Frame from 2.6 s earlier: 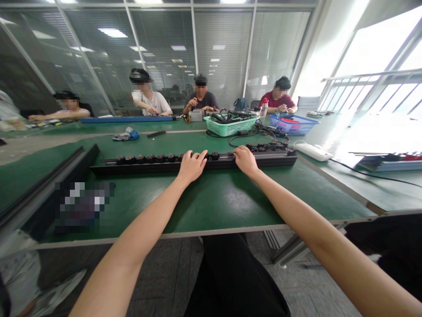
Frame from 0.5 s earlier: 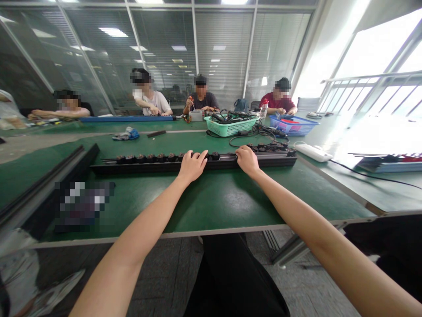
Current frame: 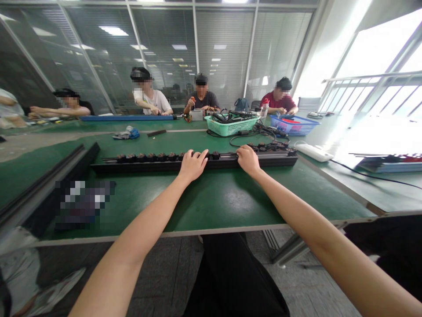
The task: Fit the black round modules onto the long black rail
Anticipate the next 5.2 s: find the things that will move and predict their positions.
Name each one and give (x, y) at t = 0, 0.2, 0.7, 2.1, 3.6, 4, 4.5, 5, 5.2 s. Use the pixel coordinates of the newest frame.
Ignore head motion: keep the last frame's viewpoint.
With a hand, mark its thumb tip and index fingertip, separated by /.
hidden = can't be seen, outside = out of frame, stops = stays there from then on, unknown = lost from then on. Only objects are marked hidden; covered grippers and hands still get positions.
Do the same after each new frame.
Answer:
right hand: (240, 154)/(234, 156) (240, 154)/(234, 156) (241, 154)/(235, 155) (244, 155)/(238, 154) (246, 155)/(240, 154) stops

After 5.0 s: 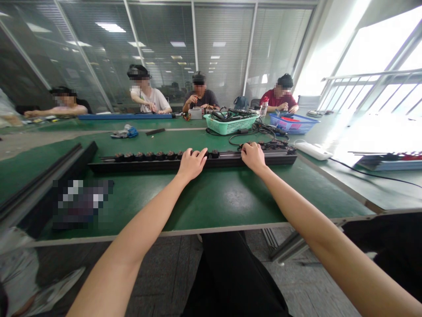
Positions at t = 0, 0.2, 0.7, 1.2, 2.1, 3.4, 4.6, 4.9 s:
right hand: (245, 151)/(243, 151) (244, 151)/(242, 151) (245, 151)/(243, 152) (247, 151)/(244, 151) (250, 151)/(245, 152) (252, 152)/(247, 152) (254, 150)/(252, 148) (255, 151)/(251, 149)

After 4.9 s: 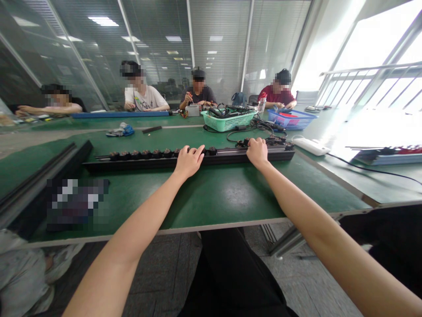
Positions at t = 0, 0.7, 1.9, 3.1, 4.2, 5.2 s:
black round module: (250, 149) (251, 149) (253, 149) (258, 147) (261, 147) (263, 147)
right hand: (253, 147)/(249, 145) (253, 147)/(252, 145) (255, 147)/(253, 146) (256, 146)/(262, 144) stops

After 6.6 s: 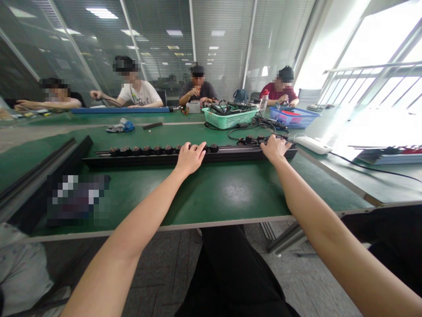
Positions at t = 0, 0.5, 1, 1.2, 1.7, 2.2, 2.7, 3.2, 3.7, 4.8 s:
black round module: (267, 144) (267, 145) (268, 145) (268, 145) (268, 145) (271, 145) (272, 146) (273, 145) (274, 146) (279, 143)
right hand: (263, 143)/(270, 141) (263, 143)/(271, 141) (264, 144)/(272, 141) (267, 144)/(274, 141) (266, 143)/(274, 141) stops

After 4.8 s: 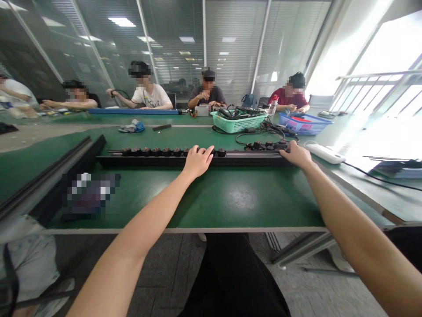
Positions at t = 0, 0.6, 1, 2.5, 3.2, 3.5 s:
black round module: (289, 150) (289, 150) (294, 150) (298, 151) (302, 152) (304, 151)
right hand: (280, 151)/(287, 148) (282, 151)/(287, 150) (286, 150)/(291, 149) (287, 151)/(297, 155) (293, 151)/(301, 155) (294, 151)/(303, 154)

